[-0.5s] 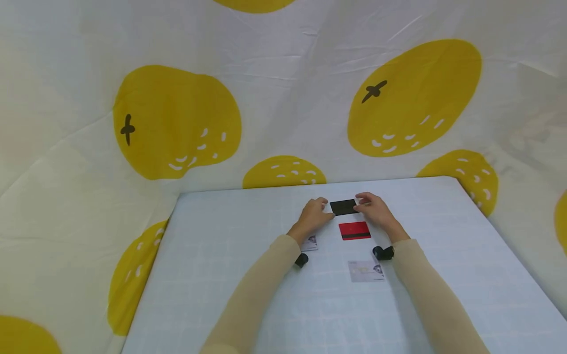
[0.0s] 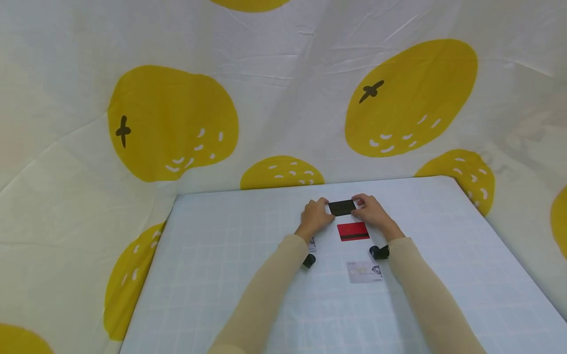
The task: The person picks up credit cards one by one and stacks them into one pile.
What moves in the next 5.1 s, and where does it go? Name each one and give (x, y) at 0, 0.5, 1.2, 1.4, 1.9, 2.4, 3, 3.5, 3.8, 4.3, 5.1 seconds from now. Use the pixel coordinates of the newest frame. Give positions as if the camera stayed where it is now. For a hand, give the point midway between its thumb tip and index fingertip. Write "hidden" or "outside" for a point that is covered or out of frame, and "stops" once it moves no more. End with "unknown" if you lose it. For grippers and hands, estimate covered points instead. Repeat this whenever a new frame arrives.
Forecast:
black credit card: (342, 207) (342, 207) (342, 207) (343, 207) (336, 208) (317, 217) (300, 230) (298, 240) stops
left hand: (330, 211) (330, 211) (332, 210) (332, 209) (324, 209) (304, 220) (287, 233) (285, 243) stops
right hand: (353, 206) (354, 206) (356, 205) (356, 204) (350, 206) (331, 215) (315, 226) (312, 235) (311, 237) (314, 240) (315, 240)

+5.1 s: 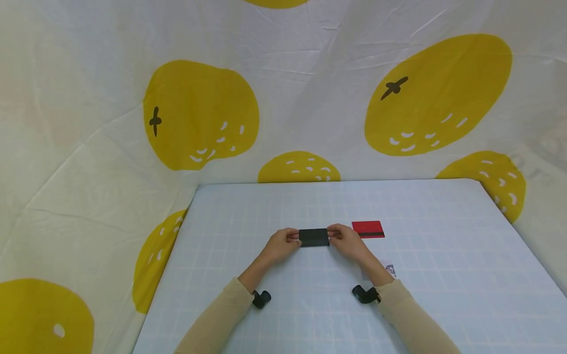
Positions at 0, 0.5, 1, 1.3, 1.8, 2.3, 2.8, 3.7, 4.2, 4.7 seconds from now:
red credit card with black stripe: (369, 229) (369, 229) (369, 229) (369, 229) (369, 229) (368, 229) (367, 227) (366, 226) (357, 222) (335, 220)
left hand: (299, 239) (298, 237) (309, 227) (329, 221) (351, 222) (357, 228) (357, 232) (354, 226) (346, 218) (322, 216)
right hand: (329, 236) (328, 236) (334, 234) (348, 228) (371, 222) (380, 224) (380, 229) (381, 226) (373, 221) (352, 217)

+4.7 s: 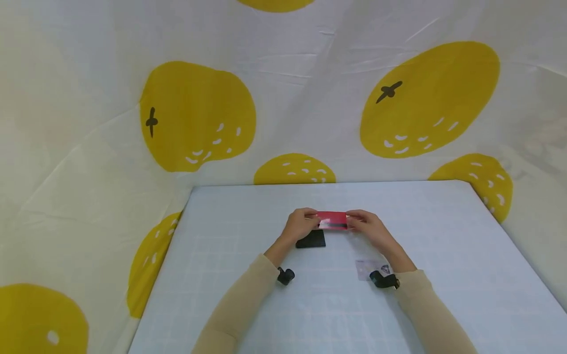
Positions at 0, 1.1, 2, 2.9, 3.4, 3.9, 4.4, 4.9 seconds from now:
red credit card with black stripe: (332, 221) (309, 235) (310, 237) stops
left hand: (319, 217) (295, 233) (296, 236) (296, 241) (306, 241) (336, 246) (362, 265) (362, 274)
right hand: (348, 218) (323, 230) (323, 233) (327, 235) (337, 236) (362, 243) (383, 261) (389, 273)

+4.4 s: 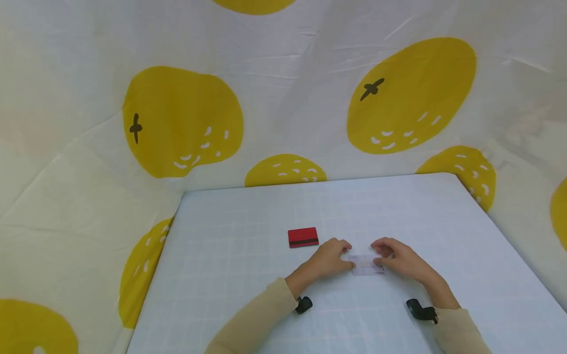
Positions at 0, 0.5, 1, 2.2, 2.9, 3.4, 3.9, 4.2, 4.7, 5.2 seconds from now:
pale lilac picture card: (367, 265) (367, 264) (368, 265) (348, 245) (310, 234) (303, 232) stops
left hand: (354, 260) (355, 269) (356, 269) (337, 244) (298, 235) (289, 232) (289, 235) stops
right hand: (374, 255) (381, 267) (381, 268) (363, 243) (326, 230) (317, 227) (316, 230) stops

